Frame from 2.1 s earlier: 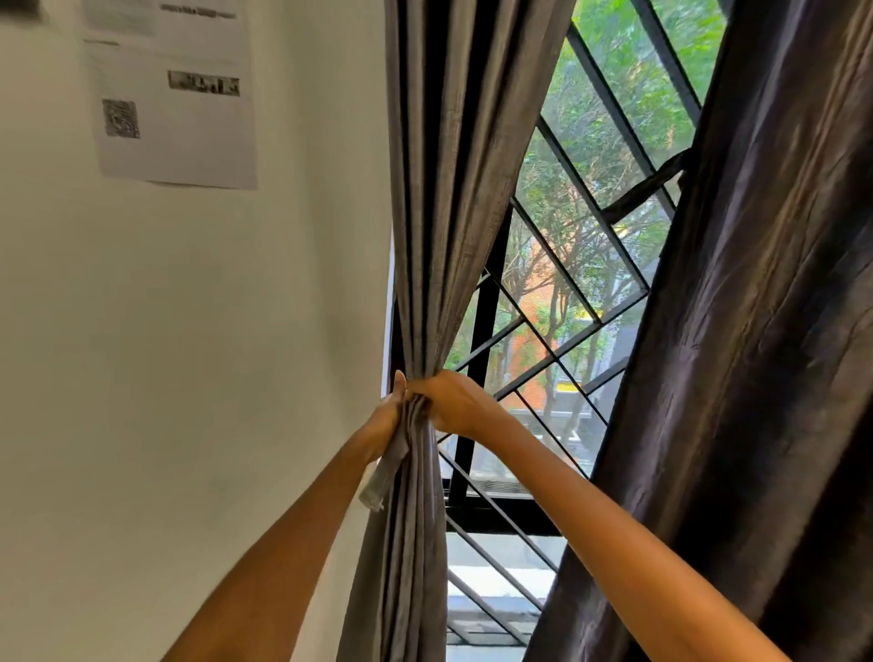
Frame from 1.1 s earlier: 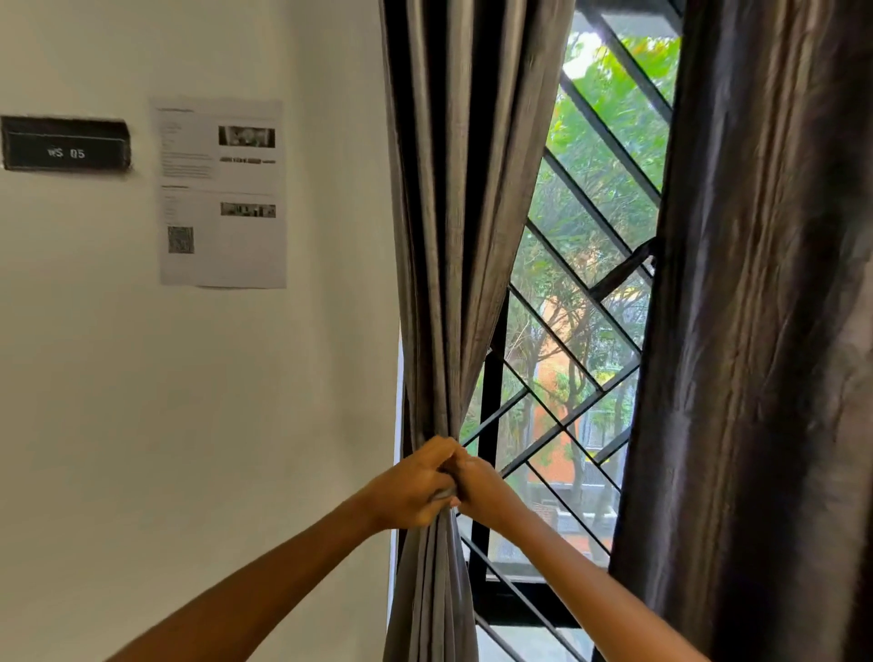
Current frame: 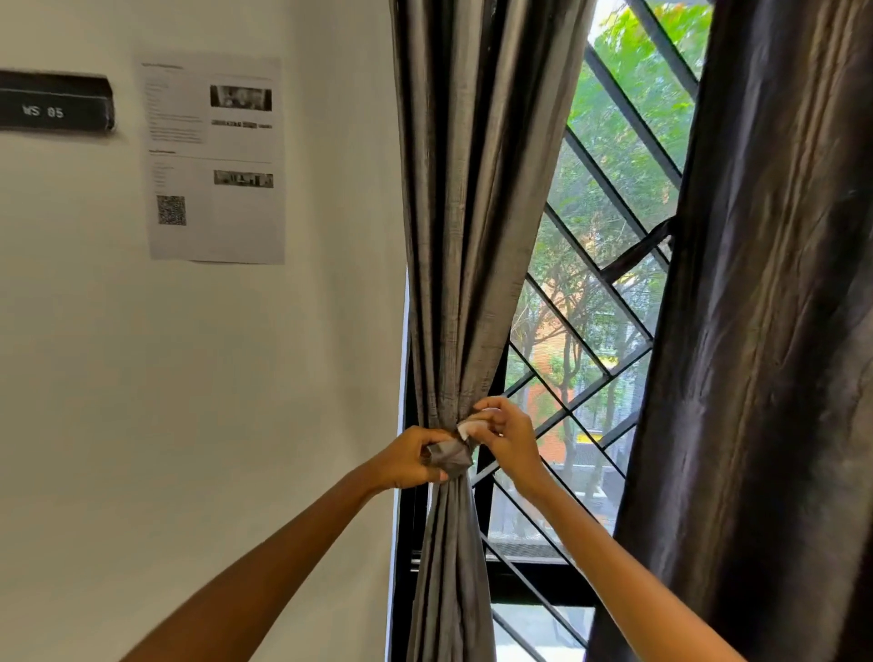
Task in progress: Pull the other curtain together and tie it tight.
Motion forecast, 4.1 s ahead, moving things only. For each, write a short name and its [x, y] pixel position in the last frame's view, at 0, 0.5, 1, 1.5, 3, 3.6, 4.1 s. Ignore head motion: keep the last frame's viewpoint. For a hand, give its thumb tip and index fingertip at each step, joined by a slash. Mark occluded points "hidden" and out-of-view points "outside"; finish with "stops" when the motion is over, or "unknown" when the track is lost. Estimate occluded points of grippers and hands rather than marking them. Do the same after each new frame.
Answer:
grey curtain: [457, 341] [453, 339] [443, 345] [441, 347] [446, 354] stops
grey fabric tieback strap: [453, 448] [456, 445] [444, 450] [444, 438] [443, 471] stops
left hand: [454, 479]/[463, 451] [455, 451]/[451, 432] [460, 441]/[456, 438] [447, 432]/[453, 449] [433, 454]/[432, 468] [443, 451]/[440, 466] [435, 445]/[429, 466]
right hand: [467, 425]/[473, 411] [463, 426]/[477, 416] [453, 436]/[464, 430] [458, 432]/[459, 433] [447, 490]/[454, 467] [438, 481]/[445, 463] [441, 488]/[466, 486]

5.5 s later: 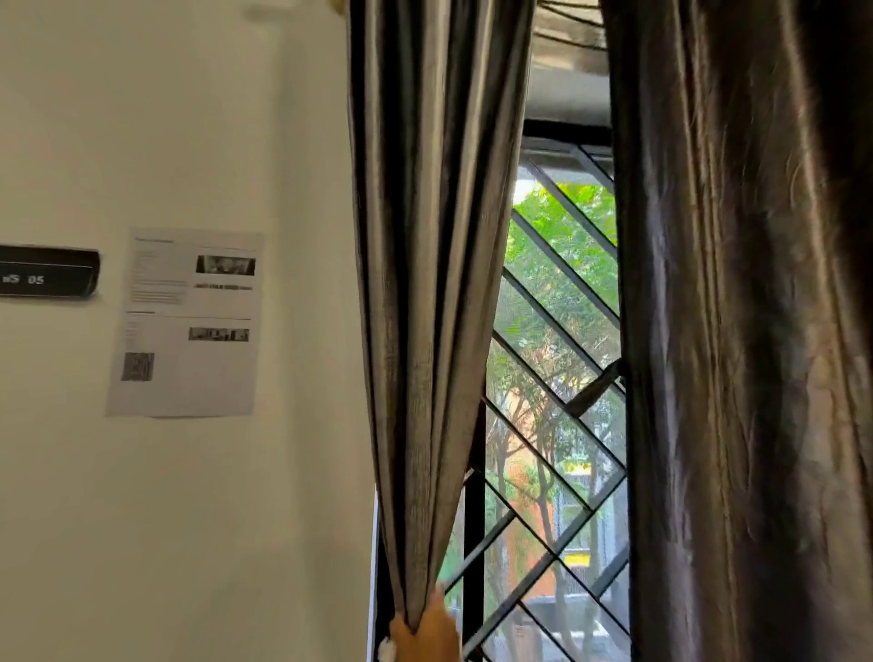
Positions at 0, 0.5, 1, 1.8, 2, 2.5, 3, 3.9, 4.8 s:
grey curtain: [430, 437] [435, 468] [466, 320] stops
dark brown curtain: [737, 382] [737, 382] [737, 382] [722, 314] [720, 332] [739, 397] [732, 436] [731, 375] [744, 444]

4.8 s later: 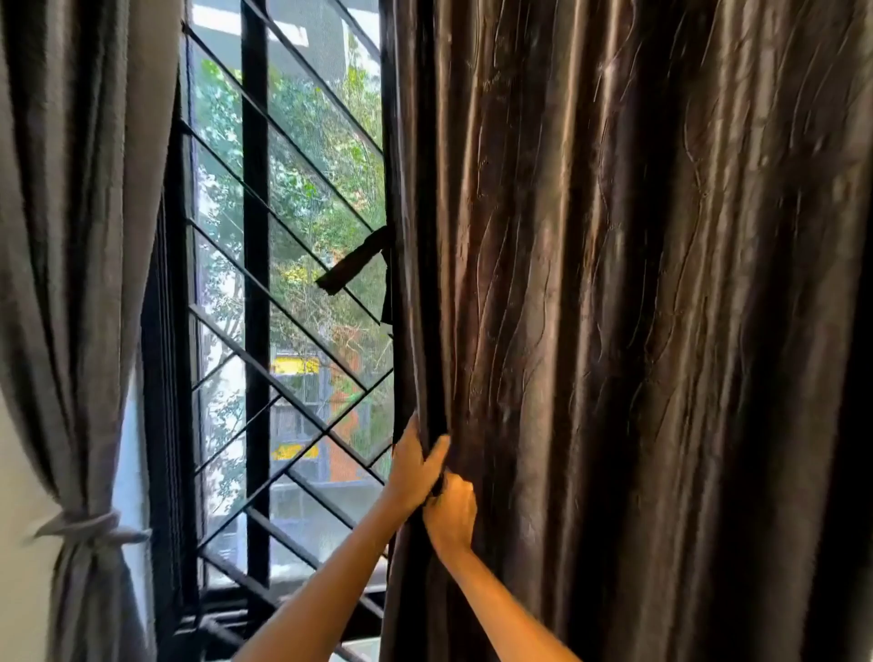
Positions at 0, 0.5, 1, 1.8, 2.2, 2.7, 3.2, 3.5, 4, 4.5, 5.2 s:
dark brown curtain: [525, 328] [537, 343] [535, 277] [545, 321] [553, 329] [563, 264] [538, 291] [532, 268] [495, 270] [370, 266] [465, 320]
left hand: [450, 439]/[436, 412] [465, 442]/[452, 412] [441, 449]/[437, 414] [475, 438]/[469, 414] [509, 432]/[486, 413] [499, 428]/[486, 409] [483, 432]/[476, 411] [480, 431]/[472, 410] [471, 439]/[468, 422] [351, 435]/[350, 435] [438, 456]/[431, 452]
right hand: [431, 497]/[429, 488] [444, 518]/[466, 507] [531, 207]/[603, 171] [502, 464]/[490, 434] [479, 508]/[468, 494] [644, 262]/[685, 229] [612, 241]/[653, 210] [602, 240]/[640, 201] [524, 307]/[521, 298] [379, 277]/[374, 260] [491, 366]/[492, 362]

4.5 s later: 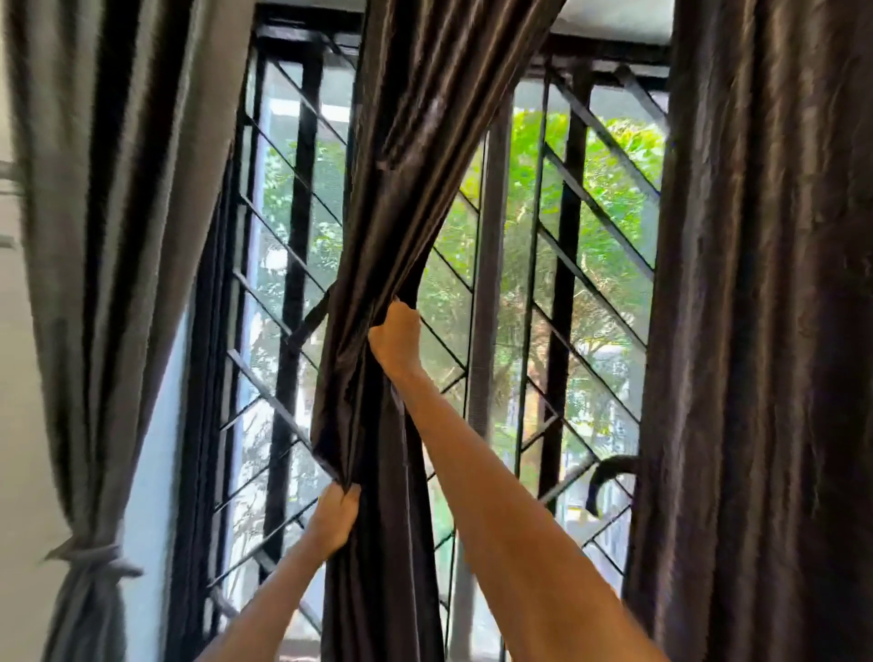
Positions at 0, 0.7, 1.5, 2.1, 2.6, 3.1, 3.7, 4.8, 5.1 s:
dark brown curtain: [371, 321] [464, 376] [462, 389] [467, 393] [467, 367] [463, 345] [460, 325] [456, 283] [442, 276]
dark brown fabric tieback strap: [310, 322] [310, 322] [310, 322] [310, 322] [310, 322] [310, 322] [400, 294] [398, 311] [384, 310]
left hand: [351, 488]/[353, 487] [436, 520]/[432, 516] [478, 558]/[472, 516] [513, 613]/[481, 543] [465, 583]/[452, 530] [485, 619]/[470, 546] [404, 299]/[393, 288] [439, 337]/[431, 312] [464, 345]/[438, 317]
right hand: [382, 332]/[381, 315] [493, 428]/[496, 423] [460, 526]/[452, 482] [489, 617]/[461, 567] [468, 484]/[506, 438] [459, 393]/[478, 375] [471, 396]/[472, 390] [483, 295]/[464, 305] [454, 301]/[431, 299]

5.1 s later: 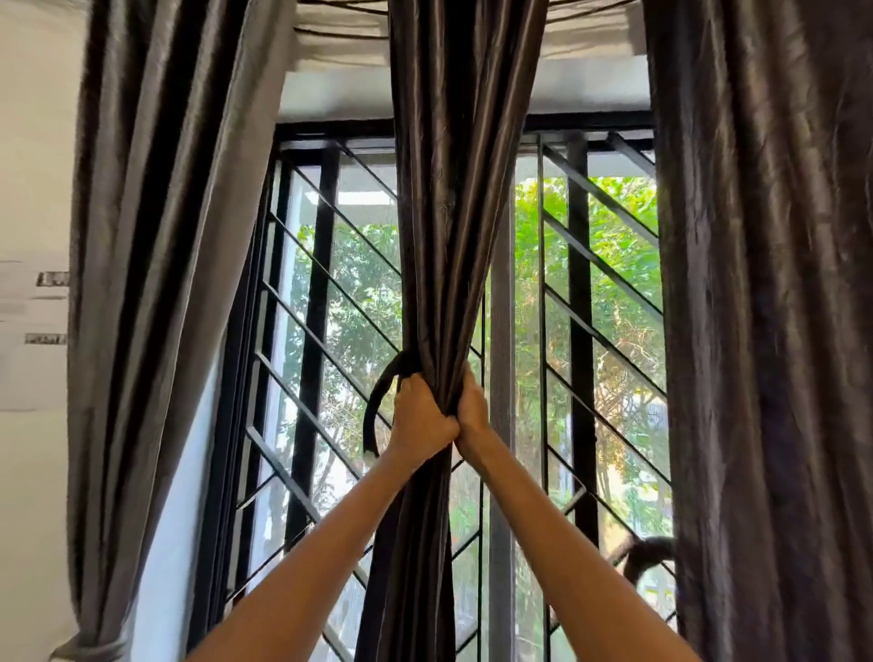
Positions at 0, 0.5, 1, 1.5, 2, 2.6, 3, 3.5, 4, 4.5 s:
dark brown curtain: [439, 348] [446, 350] [440, 356] [435, 359] [460, 330] [460, 310] [461, 285] [461, 296] [452, 293] [454, 304]
dark brown fabric tieback strap: [381, 386] [404, 386] [437, 382] [473, 379] [448, 376] [421, 377] [457, 336] [448, 322] [434, 338] [449, 339]
left hand: [462, 419]/[438, 389] [444, 415]/[437, 385] [446, 421]/[447, 394] [436, 418]/[427, 395] [476, 425]/[461, 407] [387, 379]/[451, 368] [453, 327]/[460, 326] [400, 270]/[452, 300] [425, 299]/[445, 298] [432, 312]/[452, 308]
right hand: [454, 372]/[430, 372] [453, 371]/[433, 365] [441, 384]/[418, 394] [490, 392]/[493, 391] [448, 359]/[446, 352] [463, 357]/[468, 332] [471, 342]/[477, 332] [476, 302]/[483, 309] [439, 334]/[430, 327] [460, 326]/[456, 348]

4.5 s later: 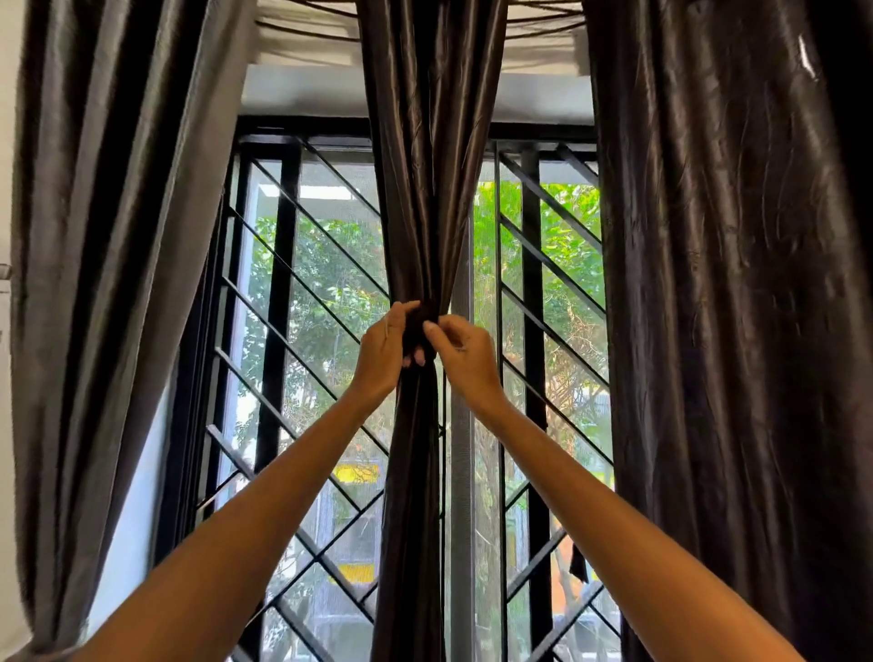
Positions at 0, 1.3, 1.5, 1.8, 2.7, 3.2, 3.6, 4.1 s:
dark brown curtain: [420, 300] [411, 314] [406, 320] [403, 315] [425, 326] [426, 340] [423, 321] [423, 321]
dark brown fabric tieback strap: [416, 333] [405, 355] [403, 357] [401, 357] [419, 357] stops
left hand: [399, 307]/[418, 304] [413, 315]/[420, 313] [388, 317]/[386, 317] [399, 323]/[353, 296] [426, 428]/[441, 416] [424, 410]/[412, 396] [557, 394]/[565, 351] [676, 301]/[618, 276]
right hand: [426, 321]/[422, 342] [405, 358]/[416, 363] [416, 385]/[425, 393] [403, 424]/[419, 411] [415, 403]/[417, 403] [407, 396]/[437, 388] [559, 356]/[565, 352] [712, 313]/[713, 296]

